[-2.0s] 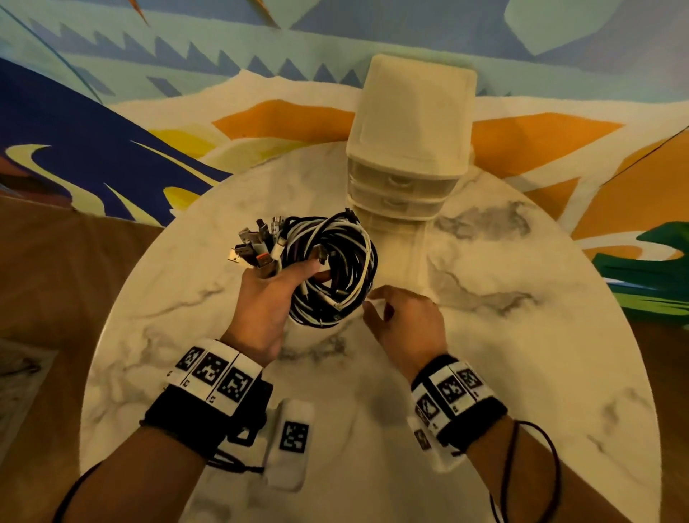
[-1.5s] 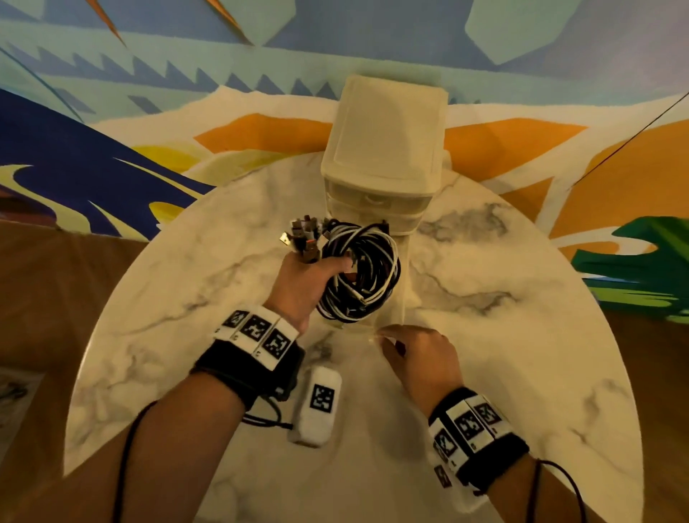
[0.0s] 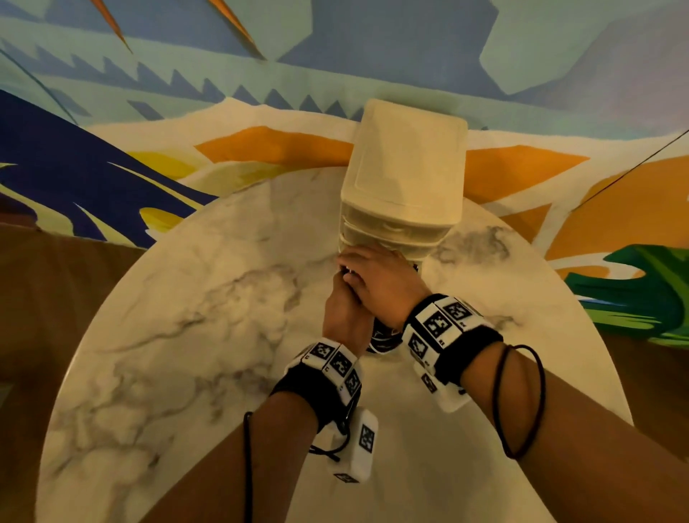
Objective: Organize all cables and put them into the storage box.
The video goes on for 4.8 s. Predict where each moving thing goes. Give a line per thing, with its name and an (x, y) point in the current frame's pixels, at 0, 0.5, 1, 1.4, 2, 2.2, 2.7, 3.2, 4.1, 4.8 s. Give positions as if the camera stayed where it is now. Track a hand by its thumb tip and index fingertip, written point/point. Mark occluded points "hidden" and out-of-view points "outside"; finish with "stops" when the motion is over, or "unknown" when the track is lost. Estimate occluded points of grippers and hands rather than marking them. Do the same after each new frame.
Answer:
coiled bundle of black and white cables: (382, 307) (389, 318) (388, 309) (387, 316) (381, 319) (381, 317) (393, 313) (401, 292) (398, 286) (397, 283)
translucent plastic drawer: (383, 316) (389, 329) (388, 322) (390, 330) (384, 333) (384, 331) (395, 324) (401, 303) (398, 296) (396, 293)
white plastic storage box with drawers: (403, 183) (437, 202) (441, 208) (442, 208) (442, 206) (442, 205) (436, 199) (426, 179) (424, 170) (424, 170)
right hand: (346, 273)/(333, 257) (369, 280)/(351, 270) (379, 328)/(377, 286) (383, 333)/(379, 282) (381, 331)/(380, 286) (378, 328)/(377, 287) (381, 347)/(387, 302) (364, 350)/(380, 279) (363, 341)/(380, 263) (361, 337)/(379, 261)

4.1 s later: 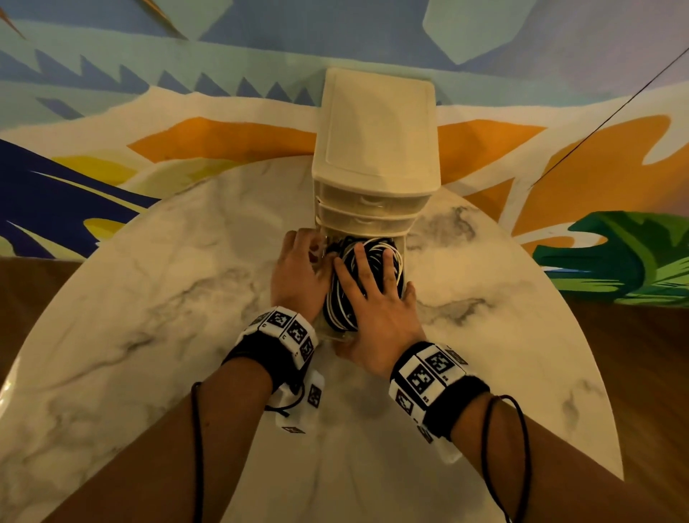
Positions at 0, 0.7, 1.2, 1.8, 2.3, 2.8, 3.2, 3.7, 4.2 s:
coiled bundle of black and white cables: (362, 280) (360, 277) (362, 276) (361, 273) (357, 271) (362, 259) (360, 259) (365, 260) (373, 264)
translucent plastic drawer: (362, 291) (360, 288) (362, 287) (362, 283) (358, 280) (362, 272) (360, 271) (364, 274) (371, 276)
left hand: (330, 253)/(326, 239) (340, 229)/(326, 250) (333, 230)/(328, 250) (340, 235)/(342, 249) (329, 230)/(322, 236) (364, 280)/(358, 250) (362, 277)/(341, 240) (365, 268)/(342, 235) (382, 274)/(352, 244)
right hand: (329, 343)/(339, 257) (326, 339)/(338, 255) (333, 341)/(341, 252) (346, 342)/(342, 248) (329, 318)/(338, 249) (338, 312)/(348, 249) (334, 315)/(348, 253) (336, 310)/(346, 251) (356, 319)/(359, 267)

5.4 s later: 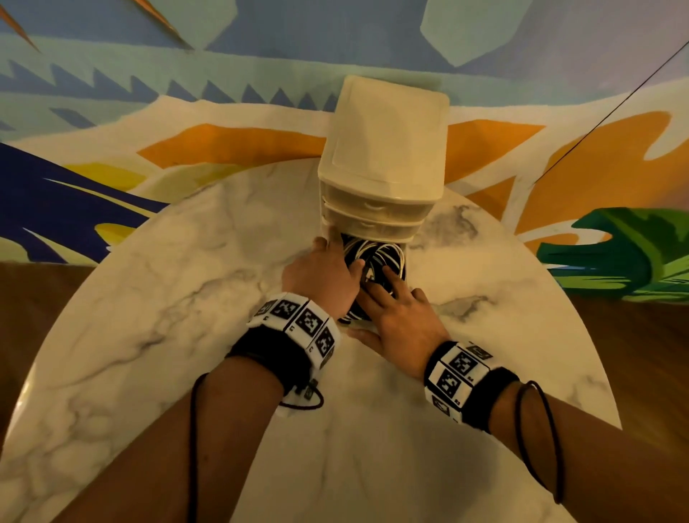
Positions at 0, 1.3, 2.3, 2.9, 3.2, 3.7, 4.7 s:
coiled bundle of black and white cables: (372, 272) (378, 268) (381, 263) (413, 252) (403, 263) (385, 261) (386, 260)
translucent plastic drawer: (370, 284) (375, 280) (378, 275) (390, 279) (395, 281) (384, 273) (388, 273)
white plastic storage box with drawers: (383, 160) (395, 159) stops
left hand: (358, 254)/(333, 221) (354, 266)/(347, 216) (353, 264)/(350, 226) (403, 267)/(410, 223) (384, 263)/(400, 216) (376, 277)/(372, 253) (386, 284)/(377, 244)
right hand: (350, 330)/(356, 288) (350, 316)/(360, 271) (355, 307)/(364, 267) (367, 301)/(369, 273) (385, 315)/(387, 284) (374, 312)/(372, 278) (376, 307)/(396, 243)

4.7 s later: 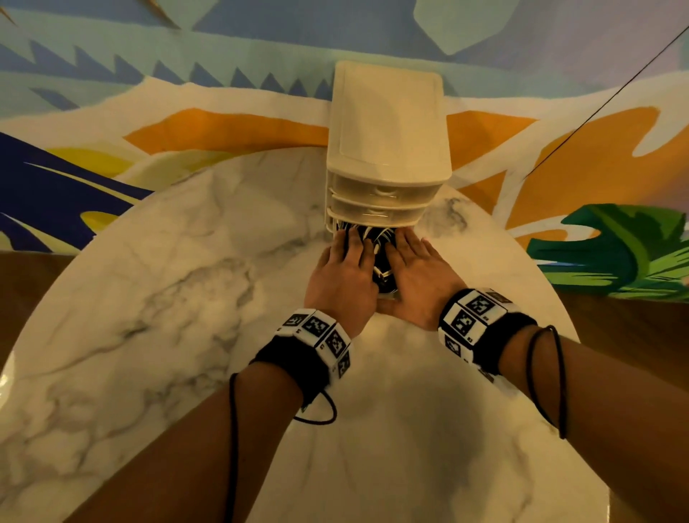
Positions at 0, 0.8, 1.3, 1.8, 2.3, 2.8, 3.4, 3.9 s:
coiled bundle of black and white cables: (376, 250) (371, 247) (375, 243) (370, 240) (363, 235) (360, 231) (366, 229) hidden
translucent plastic drawer: (377, 263) (371, 258) (375, 252) (371, 251) (371, 245) (370, 241) (372, 239) (367, 230)
left hand: (374, 274)/(367, 234) (376, 269)/(368, 235) (377, 263)/(363, 224) (369, 267)/(363, 233) (359, 277)/(365, 234) (367, 289)/(364, 253) (369, 283)/(370, 240) (356, 277)/(356, 243)
right hand: (364, 297)/(386, 234) (356, 288)/(375, 231) (361, 280)/(377, 228) (364, 269)/(373, 227) (371, 262)/(384, 238) (376, 254)/(375, 241) (383, 262)/(381, 265) (383, 260)/(375, 243)

